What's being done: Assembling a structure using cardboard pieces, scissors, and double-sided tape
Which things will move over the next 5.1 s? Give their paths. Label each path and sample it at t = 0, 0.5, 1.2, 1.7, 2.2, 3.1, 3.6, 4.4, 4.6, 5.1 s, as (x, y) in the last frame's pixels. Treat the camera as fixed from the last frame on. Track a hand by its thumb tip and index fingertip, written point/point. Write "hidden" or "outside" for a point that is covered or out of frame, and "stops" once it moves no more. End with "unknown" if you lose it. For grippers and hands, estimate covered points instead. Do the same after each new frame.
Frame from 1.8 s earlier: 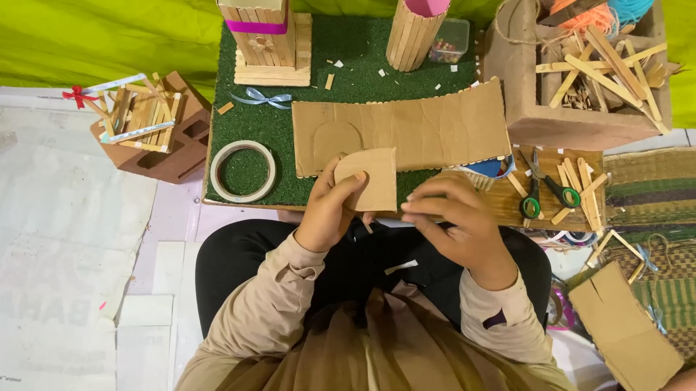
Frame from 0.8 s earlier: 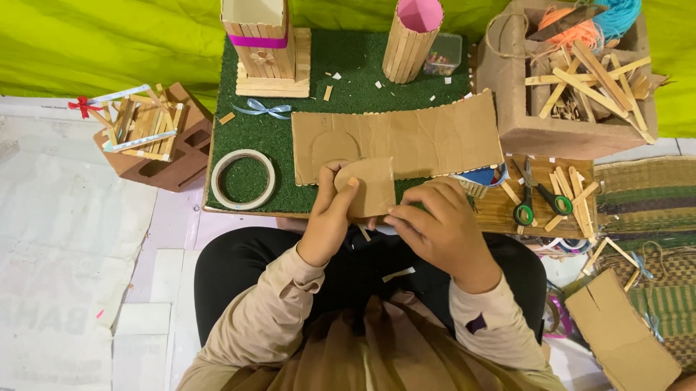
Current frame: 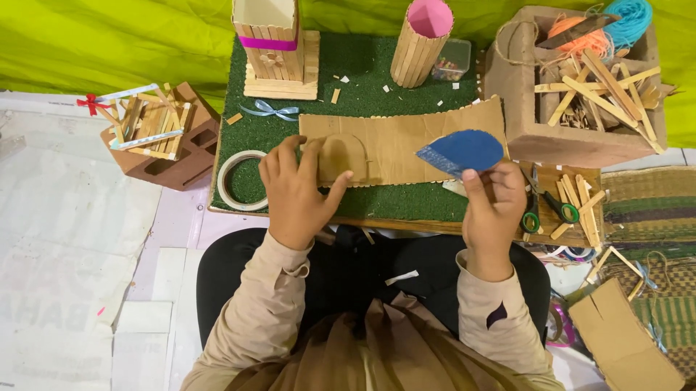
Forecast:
arched cardboard piece with blue face: (461, 152) (391, 173) (372, 171) (373, 172) (370, 173) stops
arched brown cardboard piece: (344, 159) (335, 158) (311, 143) (313, 140) (328, 151) (335, 152) (320, 140) (276, 124) (267, 123) (270, 122)
left hand: (354, 169)/(325, 140) (337, 164)/(313, 143) (302, 143)/(280, 133) (309, 155)/(332, 154) (344, 187)/(339, 163) (337, 183)/(336, 180) (332, 171)/(337, 158) (279, 137)/(277, 114) (270, 137)/(263, 112) (271, 136)/(228, 109)
right hand: (468, 168)/(478, 167) (403, 176)/(410, 164) (390, 175)/(396, 168) (390, 176)/(396, 169) (390, 175)/(390, 168) (385, 175)/(385, 166) (372, 183)/(371, 161) (366, 181)/(366, 176) (366, 180)/(366, 177) (367, 185)/(380, 133)

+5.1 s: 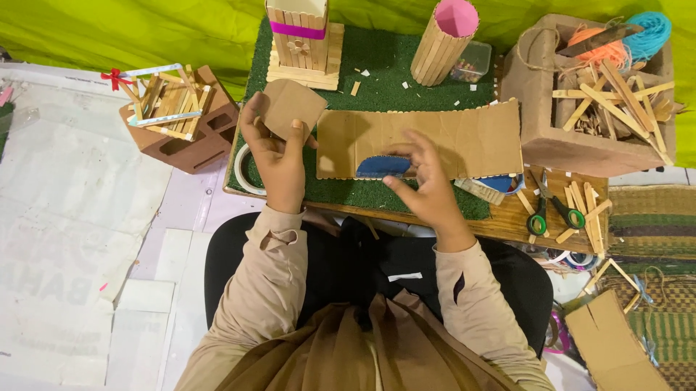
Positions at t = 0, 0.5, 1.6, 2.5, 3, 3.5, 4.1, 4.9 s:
arched brown cardboard piece: (291, 109) (336, 140) (457, 147) (463, 169) (433, 183) stops
roll of white double-sided tape: (258, 168) (258, 168) (275, 152) (297, 202) (414, 261) (426, 252) (442, 244) (426, 254)
left hand: (292, 122)/(252, 92) (331, 157)/(298, 124) (300, 146)/(278, 127) (302, 200)/(309, 181) (416, 251)/(428, 236) (431, 238)/(439, 218) (453, 223)/(454, 213) (460, 169)/(457, 168)
right hand: (382, 179)/(400, 128) (463, 190)/(480, 179) (457, 157)/(446, 159) (486, 160)/(490, 149) (454, 174)/(457, 162) (455, 202)/(443, 198) (413, 261)/(430, 226) (443, 239)/(436, 217)

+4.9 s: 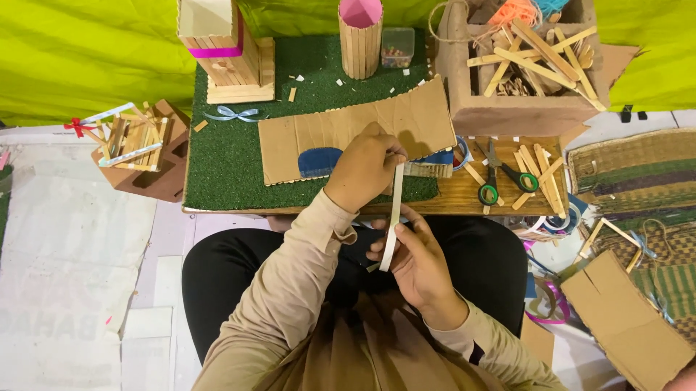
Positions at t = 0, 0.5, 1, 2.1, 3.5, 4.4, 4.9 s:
roll of white double-sided tape: (389, 244) (389, 247) (388, 246) (375, 251) (368, 255) (372, 256) (363, 241)
scissors with black and green handles: (498, 174) (498, 174) (498, 174) (498, 174) (406, 256) (415, 255) (423, 228)
left hand: (402, 157)/(402, 156) (401, 153)/(402, 152) (393, 231)/(404, 175) (379, 236)/(380, 180) (367, 245)/(390, 197) (372, 251)/(405, 213) (351, 249)/(369, 197)
right hand: (402, 227)/(398, 207) (406, 220)/(391, 207) (393, 242)/(396, 207) (498, 202)/(521, 171) (429, 288)/(410, 240) (435, 277)/(419, 246) (439, 262)/(437, 209)

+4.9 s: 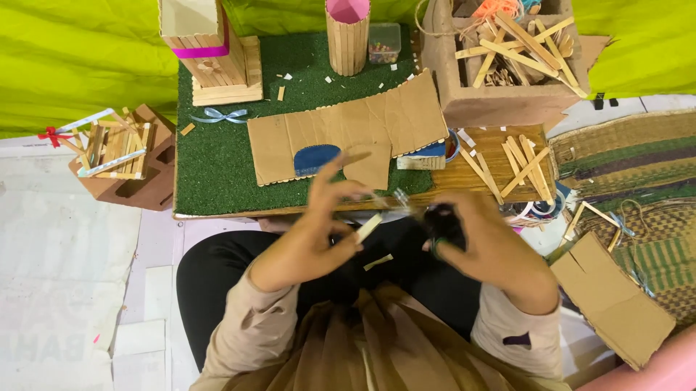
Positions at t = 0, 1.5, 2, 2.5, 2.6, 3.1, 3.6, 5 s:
arched brown cardboard piece: (368, 164) (368, 164) (368, 164) (371, 181) (371, 184) (374, 199) (374, 208) (372, 211)
roll of white double-sided tape: (365, 230) (197, 183) stops
scissors with black and green handles: (422, 216) (487, 169) stops
short strip of white tape: (376, 199) (314, 192) (388, 195) (429, 193) (429, 193) (428, 210) (397, 200) (392, 207)
left hand: (354, 239)/(371, 185) (309, 190)/(315, 184) (371, 197)/(398, 172) (396, 184)/(401, 146) (395, 186)/(405, 148) (389, 190)/(404, 172) (375, 191)/(375, 172) (374, 188)/(378, 177)
right hand: (438, 249)/(434, 197) (415, 188)/(412, 176) (387, 207)/(394, 193) (441, 171)/(444, 168) (445, 173)/(447, 174) (433, 196)/(437, 196) (395, 196)/(391, 179) (392, 200)/(412, 166)

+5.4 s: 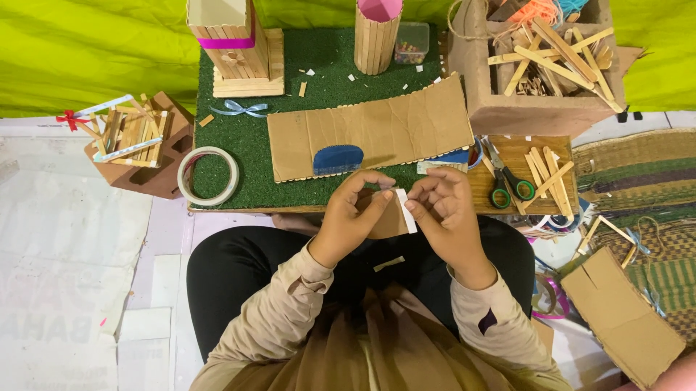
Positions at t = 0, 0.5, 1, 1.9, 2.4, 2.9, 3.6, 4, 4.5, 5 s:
arched brown cardboard piece: (387, 215) (386, 217) (384, 215) (377, 200) (381, 208) (375, 217) (369, 214) (376, 220) (397, 196) (397, 183)
short strip of white tape: (406, 211) (406, 218) (400, 200) (395, 193) (397, 203) (394, 214) (391, 213) (401, 215) (411, 204) (421, 193)
left hand: (388, 191)/(394, 180) (397, 197)/(395, 183) (395, 196)/(395, 188) (393, 199)/(371, 162) (395, 207)/(385, 204) (392, 213)/(391, 208) (393, 220)/(378, 171) (397, 225)/(394, 197) (380, 203)/(383, 197) (388, 198)/(384, 187)
right hand: (407, 203)/(429, 170) (404, 205)/(426, 174) (398, 210)/(420, 176) (409, 203)/(409, 196) (402, 207)/(401, 201) (399, 211)/(395, 207) (395, 218)/(397, 238) (397, 217)/(401, 218) (422, 194)/(442, 175) (395, 209)/(401, 201)

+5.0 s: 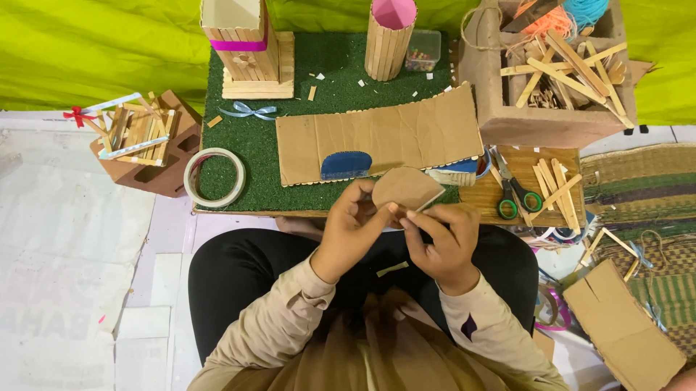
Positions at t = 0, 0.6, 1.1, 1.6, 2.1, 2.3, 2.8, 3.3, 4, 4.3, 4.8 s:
arched brown cardboard piece: (406, 190) (389, 198) (391, 202) (393, 206) (395, 209) (398, 211) (389, 200) (392, 205) (389, 202) (392, 203) (386, 200)
short strip of white tape: (430, 201) (413, 185) (414, 188) (417, 190) (414, 189) (416, 192) (412, 188) (413, 188) (411, 186) (415, 189) (409, 187)
left hand: (397, 205)/(393, 194) (398, 210)/(374, 218) (402, 214)/(374, 224) (402, 217)/(376, 225) (406, 217)/(379, 227) (409, 219)/(382, 228) (400, 212)/(375, 219) (405, 217)/(378, 227) (400, 213)/(372, 225) (401, 216)/(373, 226) (395, 212)/(370, 221)
right hand: (402, 216)/(409, 208) (418, 204)/(417, 199) (419, 203)/(419, 200) (420, 201)/(418, 200) (416, 200)/(421, 199) (420, 200)/(424, 201) (426, 204)/(421, 205) (422, 202)/(420, 204) (421, 202)/(418, 202) (425, 203)/(420, 206) (423, 204)/(414, 206)

